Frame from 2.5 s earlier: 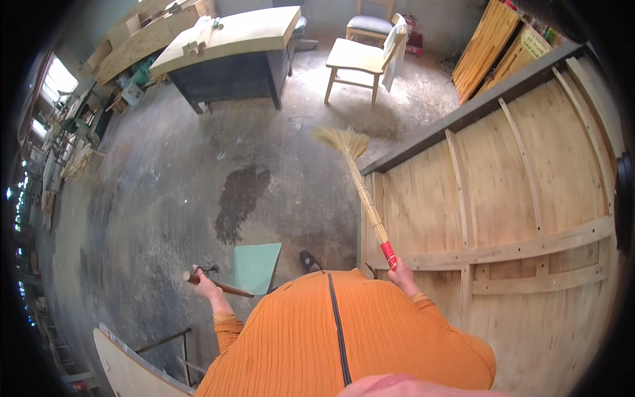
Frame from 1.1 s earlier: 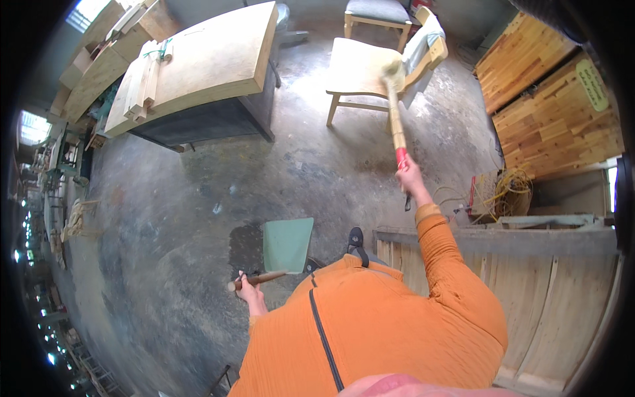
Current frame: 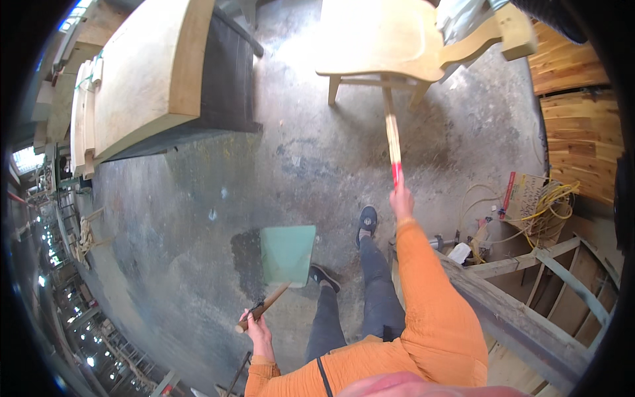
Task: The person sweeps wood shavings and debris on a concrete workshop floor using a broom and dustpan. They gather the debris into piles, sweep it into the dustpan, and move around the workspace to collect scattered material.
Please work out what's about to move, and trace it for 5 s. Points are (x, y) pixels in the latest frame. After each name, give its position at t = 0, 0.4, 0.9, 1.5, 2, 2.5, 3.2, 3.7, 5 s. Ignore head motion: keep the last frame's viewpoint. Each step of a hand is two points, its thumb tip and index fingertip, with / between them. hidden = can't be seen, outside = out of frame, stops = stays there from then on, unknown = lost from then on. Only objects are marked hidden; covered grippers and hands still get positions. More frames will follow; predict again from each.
straw broom with red grip: (392, 134) (397, 141) (507, 177) (357, 227) (304, 207) (280, 155) (216, 198) (213, 158) (165, 271)
green dustpan with wooden handle: (287, 258) (320, 235) (300, 229) (271, 248) (246, 283) (232, 294) (215, 284) (218, 278) (207, 296)
left hand: (246, 308)/(244, 309) (271, 283)/(269, 285) (257, 267)/(255, 271) (236, 295)/(233, 296) (232, 320)/(232, 322) (224, 326)/(226, 327) (217, 323)/(220, 325) (220, 323)/(222, 324) (212, 327)/(222, 327)
right hand: (398, 186)/(404, 165) (436, 210)/(431, 185) (508, 274)/(517, 249) (433, 295)/(427, 267) (354, 259)/(350, 232) (318, 207)/(316, 184) (244, 248)/(242, 230) (219, 180)/(223, 166) (199, 278)/(191, 268)

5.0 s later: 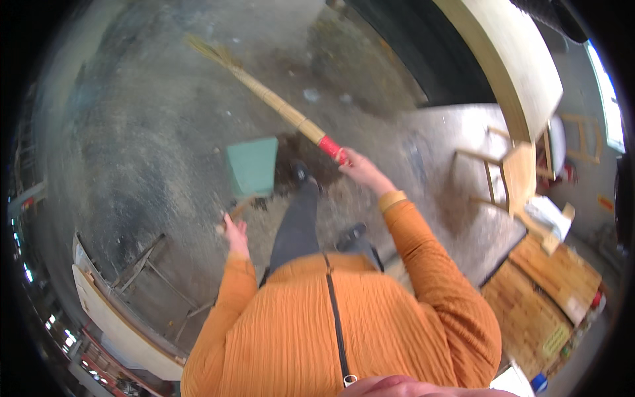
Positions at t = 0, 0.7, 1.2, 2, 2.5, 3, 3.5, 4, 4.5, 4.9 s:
straw broom with red grip: (273, 100) (408, 255) (336, 192) (250, 133) (274, 224) (273, 215) (188, 209) (257, 265) (219, 288) (238, 314)
green dustpan with wooden handle: (252, 170) (271, 252) (249, 257) (243, 247) (292, 299) (339, 314) (364, 268) (348, 266) (315, 296) (304, 293)
left hand: (226, 212)/(228, 218) (229, 284)/(228, 285) (218, 290)/(219, 289) (234, 306)/(242, 299) (318, 346)/(322, 337) (371, 339)/(373, 339) (398, 286)/(409, 282) (395, 302)/(396, 289) (358, 320)/(364, 318) (350, 326)/(357, 325)
right hand: (343, 166)/(340, 147) (400, 284)/(401, 280) (392, 264)/(389, 245) (281, 164)/(281, 156) (328, 189)/(331, 187) (291, 181)/(285, 181) (235, 193)/(218, 185) (261, 235)/(255, 234) (239, 268)/(227, 263) (238, 293)/(236, 292)

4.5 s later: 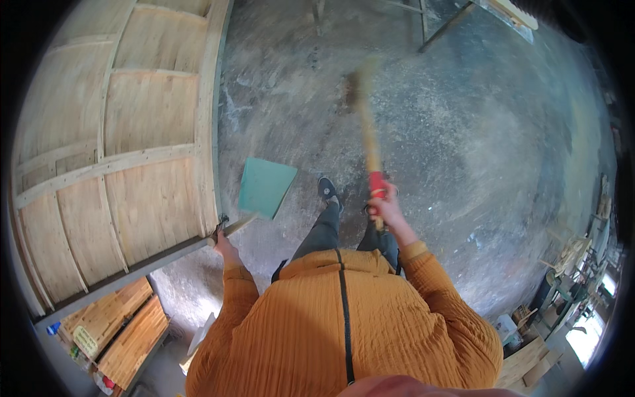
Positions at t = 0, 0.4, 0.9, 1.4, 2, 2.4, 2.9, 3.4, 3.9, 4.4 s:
straw broom with red grip: (369, 134) (315, 90) (445, 106) (460, 153) (507, 169) (538, 195) (499, 250) (548, 199) (502, 267) (526, 233)
green dustpan with wooden handle: (265, 189) (279, 186) (310, 201) (375, 174) (442, 146) (484, 128) (523, 109) (537, 128) (540, 145) (551, 166)
left hand: (218, 225)/(213, 224) (222, 227)/(216, 227) (248, 200)/(241, 200) (342, 153)/(334, 146) (433, 107)/(425, 101) (485, 90)/(479, 85) (529, 100)/(528, 95) (548, 106)/(548, 100) (558, 127)/(556, 120) (570, 150)/(569, 145)
right hand: (371, 201)/(381, 182) (340, 129)/(338, 117) (425, 150)/(435, 143) (460, 193)/(458, 184) (496, 220)/(497, 208) (525, 207)/(524, 206) (484, 255)/(481, 259) (539, 196)/(537, 196) (493, 258)/(491, 267) (526, 218)/(519, 223)

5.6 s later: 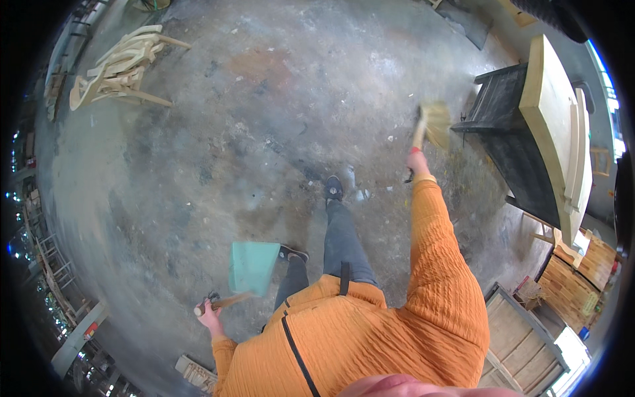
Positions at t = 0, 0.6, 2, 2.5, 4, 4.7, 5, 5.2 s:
straw broom with red grip: (422, 129) (212, 176) (218, 291) (179, 220) (124, 262) (137, 285) (86, 229) (97, 251)
green dustpan with wooden handle: (253, 269) (242, 254) (293, 309) (335, 292) (253, 324) (190, 324) (164, 318) (150, 315)
left hand: (207, 296)/(201, 297) (205, 294)/(199, 295) (304, 341)/(305, 343) (346, 321)/(351, 323) (263, 338)/(265, 340) (200, 339)/(201, 342) (171, 334)/(171, 336) (154, 328)/(154, 330)
right hand: (406, 159)/(411, 158) (282, 197)/(275, 182) (226, 260)/(230, 256) (189, 192)/(187, 193) (141, 262)/(138, 257) (132, 268)/(134, 268) (102, 237)/(101, 232) (104, 251)/(104, 243)

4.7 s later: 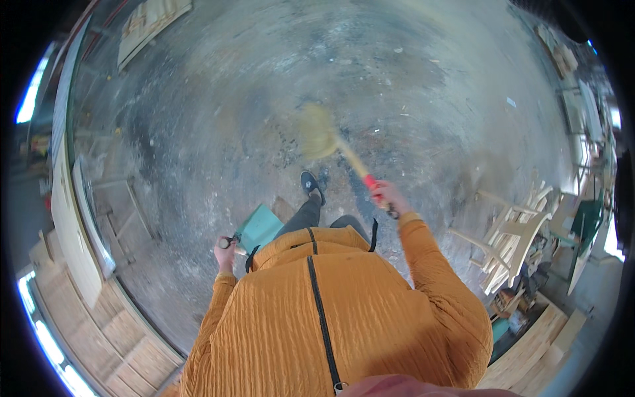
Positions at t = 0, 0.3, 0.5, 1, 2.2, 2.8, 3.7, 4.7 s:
straw broom with red grip: (345, 152) (469, 132) (436, 113) (471, 140) (530, 133) (474, 225) (499, 171) (500, 175)
green dustpan with wooden handle: (259, 229) (270, 185) (273, 160) (349, 112) (423, 75) (437, 90) (461, 87) (457, 97)
left hand: (235, 237)/(230, 235) (248, 177)/(243, 174) (267, 143)/(263, 139) (362, 73)/(356, 68) (460, 52)/(460, 48) (479, 79)/(479, 75) (480, 62)/(477, 58) (517, 127)/(514, 126)
right hand: (374, 193)/(371, 186) (439, 154)/(444, 151) (427, 156)/(433, 151) (474, 169)/(472, 170) (520, 139)/(521, 139) (459, 230)/(457, 231) (486, 169)/(487, 181) (470, 177)/(476, 189)

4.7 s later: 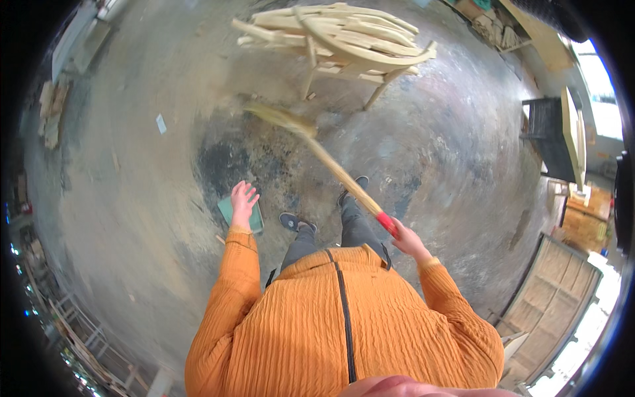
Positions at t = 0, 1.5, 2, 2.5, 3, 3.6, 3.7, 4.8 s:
straw broom with red grip: (329, 164) (502, 59) outside outside outside hidden hidden (348, 86)
wooden chair loaded with curved wood pieces: (337, 42) (350, 45) (353, 42) (368, 33) (367, 12) stops
left hand: (245, 181)/(244, 180) (380, 65)/(383, 71) (384, 58)/(384, 60) (417, 51)/(414, 50) (436, 2)/(443, 7) (403, 63)/(399, 64) (397, 85)/(394, 84) (359, 230)/(360, 229)
right hand: (394, 243)/(393, 218) (494, 67)/(494, 68) (407, 4)/(404, 3) outside (478, 16)/(472, 7) (496, 72)/(499, 72) (489, 72)/(492, 72) (399, 87)/(400, 86)

